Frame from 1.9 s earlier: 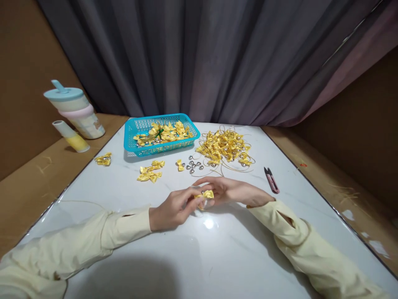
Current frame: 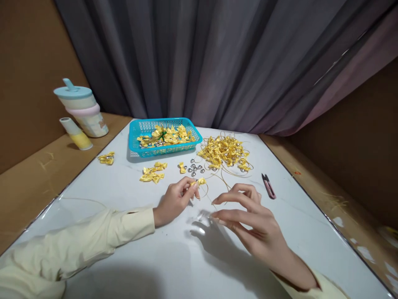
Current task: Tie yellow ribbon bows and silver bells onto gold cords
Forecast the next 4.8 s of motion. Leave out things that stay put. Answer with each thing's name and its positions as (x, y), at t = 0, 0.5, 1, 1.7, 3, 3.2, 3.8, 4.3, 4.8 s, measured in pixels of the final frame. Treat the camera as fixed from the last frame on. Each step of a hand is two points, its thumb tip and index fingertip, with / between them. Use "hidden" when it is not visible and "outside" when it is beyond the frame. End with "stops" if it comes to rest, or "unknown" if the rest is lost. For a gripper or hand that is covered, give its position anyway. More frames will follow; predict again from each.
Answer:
yellow ribbon bow: (199, 182) (202, 183) (205, 188) (205, 188) (206, 189) (206, 190) (206, 193) stops
left hand: (198, 185)/(197, 190) (199, 187)/(199, 190) (201, 191)/(201, 193) (201, 190)/(201, 194) (202, 191)/(202, 196) (203, 190)/(202, 197) (204, 190)/(202, 198) (207, 196)/(203, 204) (208, 195)/(205, 203)
right hand: (221, 217)/(212, 221) (210, 198)/(207, 204) (211, 200)/(207, 206) (209, 198)/(206, 202) (210, 197)/(207, 200) (210, 197)/(207, 198) (216, 196)/(209, 199) (224, 199)/(217, 210) (222, 200)/(213, 207)

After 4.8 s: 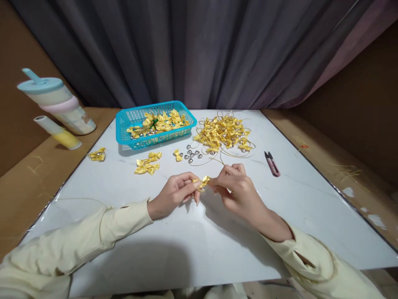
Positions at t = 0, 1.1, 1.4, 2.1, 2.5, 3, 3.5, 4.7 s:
yellow ribbon bow: (203, 182) (200, 177) stops
left hand: (203, 182)/(201, 190) (198, 181)/(198, 187) (197, 180)/(197, 186) (197, 183)/(198, 187) (197, 184)/(198, 190) (197, 181)/(197, 186) (196, 176)/(195, 183) (196, 177)/(195, 184)
right hand: (219, 184)/(209, 193) (209, 182)/(209, 176) (208, 183)/(211, 181) (203, 185)/(204, 184) (206, 184)/(205, 187) (206, 189)/(203, 192) (208, 186)/(205, 189) (202, 184)/(204, 191)

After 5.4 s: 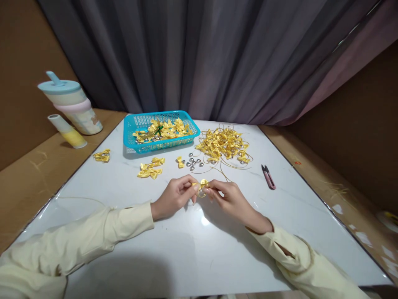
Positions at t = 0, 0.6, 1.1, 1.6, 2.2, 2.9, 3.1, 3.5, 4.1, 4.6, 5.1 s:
yellow ribbon bow: (201, 184) (197, 188) (199, 186) (200, 187) (200, 185) (202, 190) (204, 193) (205, 194) (204, 195) (201, 194) (201, 191)
gold cord: (203, 194) (201, 190) (203, 189) (207, 191) (208, 185) (208, 177) (211, 180) (212, 190) (201, 206) stops
left hand: (200, 187)/(198, 192) (197, 192)/(197, 197) (197, 190)/(197, 194) (200, 188)/(196, 195) (198, 188)/(197, 194) (202, 191)/(198, 198) (204, 195)/(198, 201) (203, 197)/(199, 203) (204, 197)/(202, 203) (203, 190)/(201, 201) (205, 195)/(203, 199)
right hand: (206, 188)/(210, 197) (204, 188)/(200, 187) (205, 184)/(205, 193) (213, 178)/(219, 188) (221, 177)/(234, 194) (220, 148)/(230, 144) (213, 160)/(218, 158) (211, 172)/(206, 169) (206, 198)/(204, 197) (208, 195)/(205, 195) (211, 194)/(205, 195)

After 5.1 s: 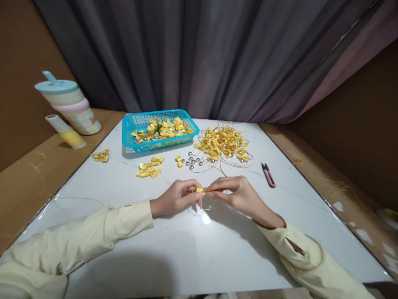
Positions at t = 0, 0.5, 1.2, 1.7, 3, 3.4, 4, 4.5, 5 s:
yellow ribbon bow: (200, 190) (201, 189) (203, 189) (204, 186) (204, 181) stops
gold cord: (200, 204) (200, 203) (203, 199) (223, 177) (204, 190) stops
left hand: (204, 193)/(202, 198) (204, 191)/(203, 197) (203, 190)/(203, 197) (203, 188)/(201, 195) (203, 184)/(202, 188) stops
right hand: (210, 193)/(204, 194) (210, 191)/(205, 192) (212, 186)/(207, 186) (233, 165)/(226, 162) (207, 190)/(211, 206) (206, 189)/(211, 205) (205, 188)/(206, 200) stops

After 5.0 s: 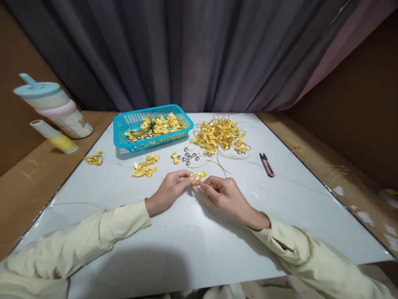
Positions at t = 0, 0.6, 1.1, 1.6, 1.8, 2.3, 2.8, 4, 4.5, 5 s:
right hand: (201, 184)/(204, 197) (202, 183)/(201, 192) (200, 183)/(202, 194) (203, 184)/(201, 191) (204, 186)/(201, 190) (203, 184)/(200, 188) stops

